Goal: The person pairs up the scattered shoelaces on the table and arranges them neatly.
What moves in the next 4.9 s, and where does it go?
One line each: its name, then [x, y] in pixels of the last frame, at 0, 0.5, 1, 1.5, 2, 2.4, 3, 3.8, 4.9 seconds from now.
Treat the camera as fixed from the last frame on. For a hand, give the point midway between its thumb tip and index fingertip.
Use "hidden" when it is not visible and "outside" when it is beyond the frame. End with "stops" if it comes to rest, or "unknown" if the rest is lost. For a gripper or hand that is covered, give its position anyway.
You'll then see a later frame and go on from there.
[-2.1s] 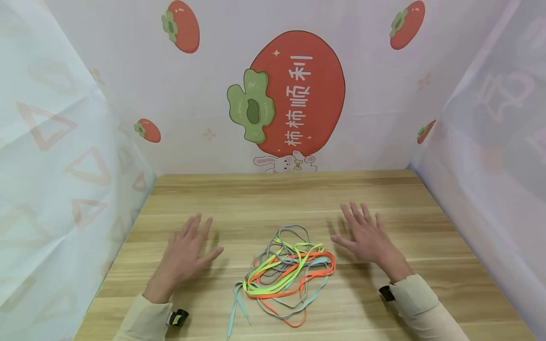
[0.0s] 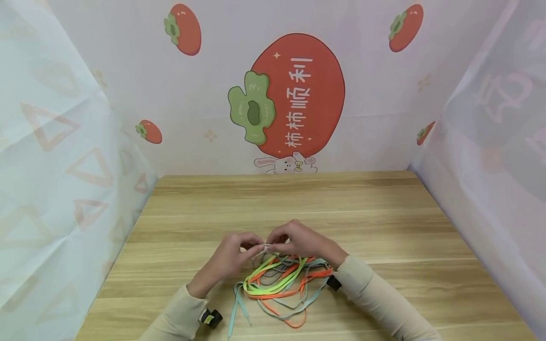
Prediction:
gray shoelace: [266, 245] [266, 241] [266, 238] [265, 236] [263, 235] [263, 234] [264, 232] [267, 232] [275, 228]
left hand: [261, 250] [252, 246] [244, 244] [231, 241] [216, 241] [206, 240] [193, 240] [173, 240] [162, 234]
right hand: [262, 251] [271, 246] [281, 242] [290, 239] [301, 236] [309, 234] [323, 231] [346, 229] [385, 226]

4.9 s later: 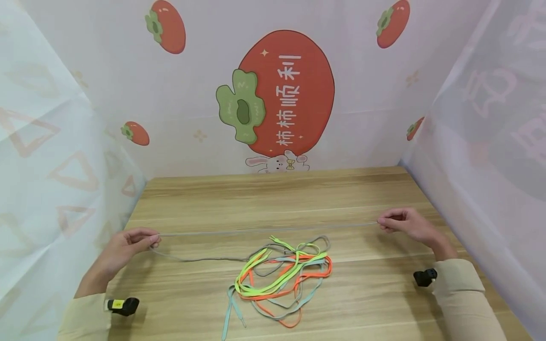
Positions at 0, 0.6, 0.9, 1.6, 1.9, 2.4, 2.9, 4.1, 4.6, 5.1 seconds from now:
gray shoelace: [268, 228] [272, 227] [273, 226] [276, 224] [277, 226] [282, 223] stops
left hand: [151, 238] [145, 239] [143, 242] [127, 243] [119, 244] [120, 242] [130, 233] [140, 236] [141, 228] [192, 224]
right hand: [377, 223] [391, 216] [398, 210] [413, 207] [419, 206] [435, 203] [431, 204] [429, 213] [407, 199] [336, 208]

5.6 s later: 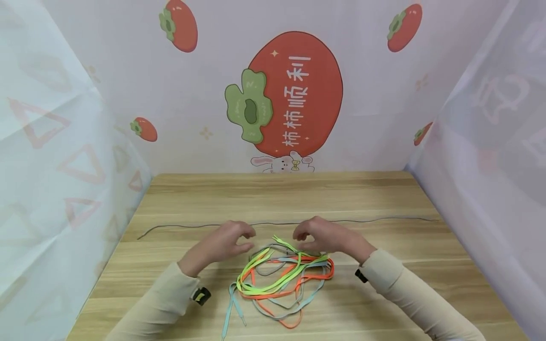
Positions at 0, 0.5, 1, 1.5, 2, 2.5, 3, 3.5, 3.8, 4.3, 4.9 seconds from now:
left hand: [250, 243] [272, 251] [275, 253] [278, 247] [278, 245] [273, 246] [258, 243] [245, 243] [238, 243] [226, 242] [209, 243]
right hand: [292, 247] [284, 257] [282, 254] [278, 248] [278, 246] [281, 246] [294, 243] [309, 241] [316, 241] [327, 239] [346, 238]

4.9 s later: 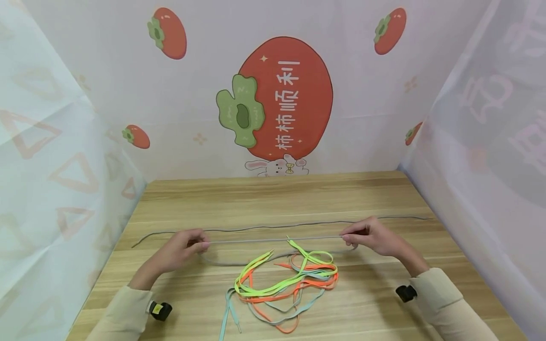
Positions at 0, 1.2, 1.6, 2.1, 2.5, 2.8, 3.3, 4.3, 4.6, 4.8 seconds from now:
gray shoelace: [276, 240] [275, 242] [275, 241] [275, 242] [276, 238] [278, 236] [283, 233] [288, 227] stops
left hand: [204, 248] [183, 249] [182, 251] [175, 257] [162, 253] [151, 250] [135, 247] [131, 239] stops
right hand: [340, 239] [390, 240] [401, 234] [409, 227] [412, 220] [416, 220] [431, 220] [445, 217] [438, 217] [436, 217]

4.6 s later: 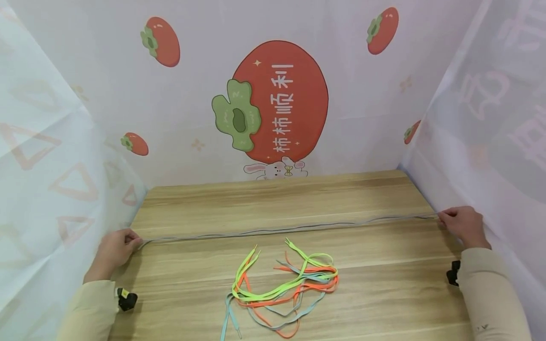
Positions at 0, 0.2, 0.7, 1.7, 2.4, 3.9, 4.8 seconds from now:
neon yellow-green shoelace: [276, 289] [276, 289] [276, 289] [276, 289] [276, 289] [283, 276] [279, 265]
left hand: [134, 243] [134, 244] [135, 246] [130, 254] [179, 244] [279, 282] [265, 272]
right hand: [439, 215] [437, 216] [431, 220] [431, 216] [358, 217] [281, 276] [283, 267]

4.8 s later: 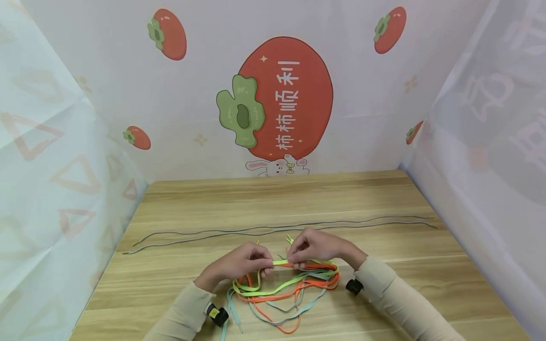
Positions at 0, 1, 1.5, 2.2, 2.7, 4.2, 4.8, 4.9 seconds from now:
neon yellow-green shoelace: [281, 262] [281, 259] [281, 256] [285, 258] [284, 258] [273, 234] [272, 217] [272, 216]
left hand: [268, 269] [239, 267] [221, 263] [214, 268] [199, 272] [162, 248] [172, 223] [174, 222]
right hand: [286, 264] [314, 259] [333, 256] [352, 255] [362, 249] [374, 222] [364, 211] [363, 210]

